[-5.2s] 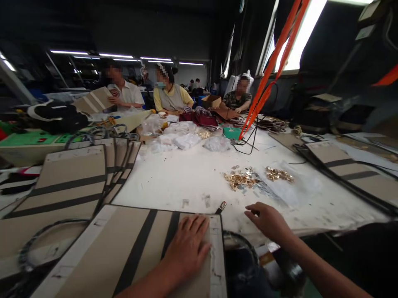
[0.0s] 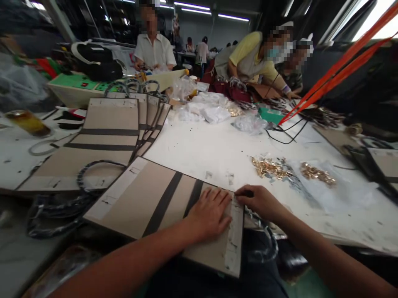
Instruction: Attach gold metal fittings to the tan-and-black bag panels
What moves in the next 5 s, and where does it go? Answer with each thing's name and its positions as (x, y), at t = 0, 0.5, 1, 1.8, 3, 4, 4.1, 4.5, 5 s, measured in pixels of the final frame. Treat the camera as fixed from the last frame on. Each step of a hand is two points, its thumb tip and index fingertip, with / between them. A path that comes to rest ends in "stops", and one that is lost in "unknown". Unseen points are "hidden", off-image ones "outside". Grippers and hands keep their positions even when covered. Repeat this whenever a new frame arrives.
right hand: (238, 198)/(234, 197) (236, 199)/(232, 199) (235, 199)/(230, 198) (242, 198)/(239, 199) (240, 203)/(237, 202) stops

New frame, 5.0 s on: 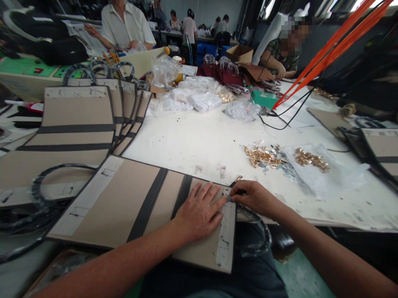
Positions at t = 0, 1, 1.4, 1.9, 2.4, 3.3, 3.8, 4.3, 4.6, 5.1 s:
small metal backing plate: hidden hidden hidden hidden hidden hidden hidden (233, 217) (225, 223) (225, 223)
right hand: (233, 198)/(231, 199) (230, 194)/(231, 197) (234, 196)/(231, 197) (231, 199)/(232, 197) (232, 196)/(232, 199) (264, 167)/(261, 165) (265, 166)/(264, 164) (235, 222)/(231, 214) (227, 223)/(224, 219) (229, 222)/(228, 220)

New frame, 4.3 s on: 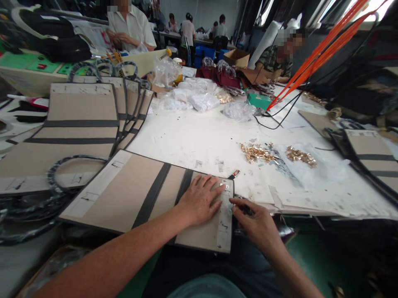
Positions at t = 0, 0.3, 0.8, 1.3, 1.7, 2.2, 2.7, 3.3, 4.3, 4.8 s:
metal-tipped hand tool: hidden hidden hidden (240, 181) (240, 178) (225, 177) (219, 177) (229, 180) (243, 202) (245, 200)
small metal backing plate: (231, 204) (223, 209) stops
left hand: (221, 202)/(225, 186) (221, 200)/(225, 187) (221, 201)/(225, 187) (221, 199)/(225, 186) (221, 199)/(224, 186) (220, 201)/(221, 184) (220, 203)/(220, 185) (221, 201)/(220, 186) (218, 249)/(228, 212) (221, 247)/(227, 213)
right hand: (232, 205)/(229, 201) (225, 208)/(222, 206) (227, 207)/(226, 206) (252, 159)/(255, 178) (256, 159)/(256, 176) (227, 156)/(232, 176) (211, 159)/(222, 177) (230, 161)/(238, 176) (253, 177)/(253, 195) (264, 179)/(261, 193)

